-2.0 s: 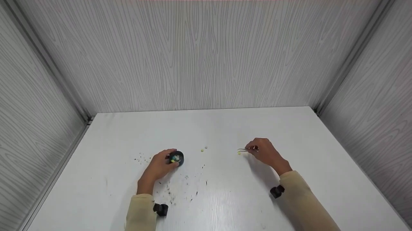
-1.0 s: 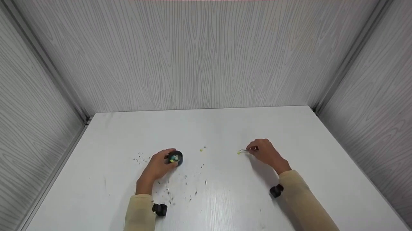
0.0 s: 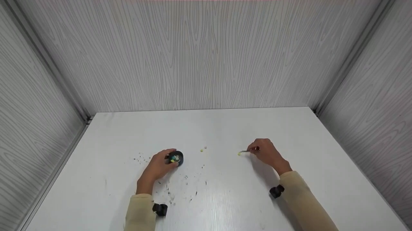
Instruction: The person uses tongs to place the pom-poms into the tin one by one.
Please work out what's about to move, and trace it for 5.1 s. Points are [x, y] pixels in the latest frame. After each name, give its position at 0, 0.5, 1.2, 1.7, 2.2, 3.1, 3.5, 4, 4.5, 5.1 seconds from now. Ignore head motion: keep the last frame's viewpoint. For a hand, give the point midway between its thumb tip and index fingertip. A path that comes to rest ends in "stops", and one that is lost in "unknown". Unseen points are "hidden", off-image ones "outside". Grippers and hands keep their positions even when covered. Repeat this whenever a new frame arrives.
metal tweezers: [248, 151] [248, 152] [242, 148] [232, 149] [223, 147] [212, 147] [207, 148] [199, 151] [195, 151] [190, 152]
yellow pom-pom: [239, 155] [239, 155] [232, 150] [221, 152] [214, 150] [202, 150] [198, 152] [190, 154] [186, 155] [182, 155]
right hand: [246, 147] [247, 149] [239, 145] [228, 146] [221, 144] [210, 144] [205, 145] [197, 146] [193, 147] [189, 147]

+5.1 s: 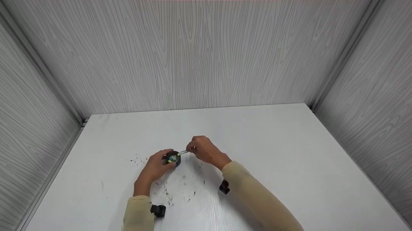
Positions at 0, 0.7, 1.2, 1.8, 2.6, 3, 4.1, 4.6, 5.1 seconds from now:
metal tweezers: [187, 151] [200, 145] [210, 143] [213, 143] [210, 143] [205, 143] [187, 152] [189, 151] [206, 146]
gray pom-pom: [203, 147] [203, 147] [203, 147] [203, 147] [202, 146] [196, 147] [178, 156] hidden hidden
right hand: [186, 147] [198, 141] [207, 140] [210, 140] [208, 140] [202, 141] [185, 148] [187, 147] [203, 143]

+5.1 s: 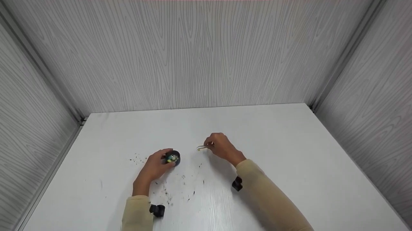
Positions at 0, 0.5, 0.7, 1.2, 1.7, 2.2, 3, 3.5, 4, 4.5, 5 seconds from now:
metal tweezers: [206, 146] [207, 146] [207, 146] [205, 145] [196, 147] [186, 151] [180, 152] [178, 152] [194, 143] [226, 139] [245, 139]
yellow pom-pom: [199, 150] [199, 150] [199, 150] [196, 149] [187, 151] [178, 155] [174, 156] hidden hidden hidden hidden
right hand: [202, 142] [205, 142] [205, 143] [203, 142] [193, 143] [184, 146] [178, 146] [177, 147] [192, 139] [224, 136] [244, 137]

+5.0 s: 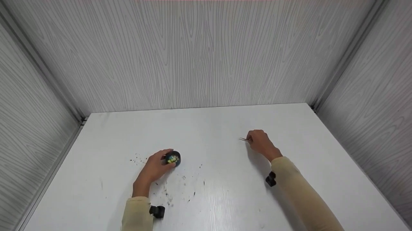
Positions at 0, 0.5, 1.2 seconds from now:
metal tweezers: [247, 139] [257, 139] [259, 142]
right hand: [245, 137] [257, 137] [260, 141]

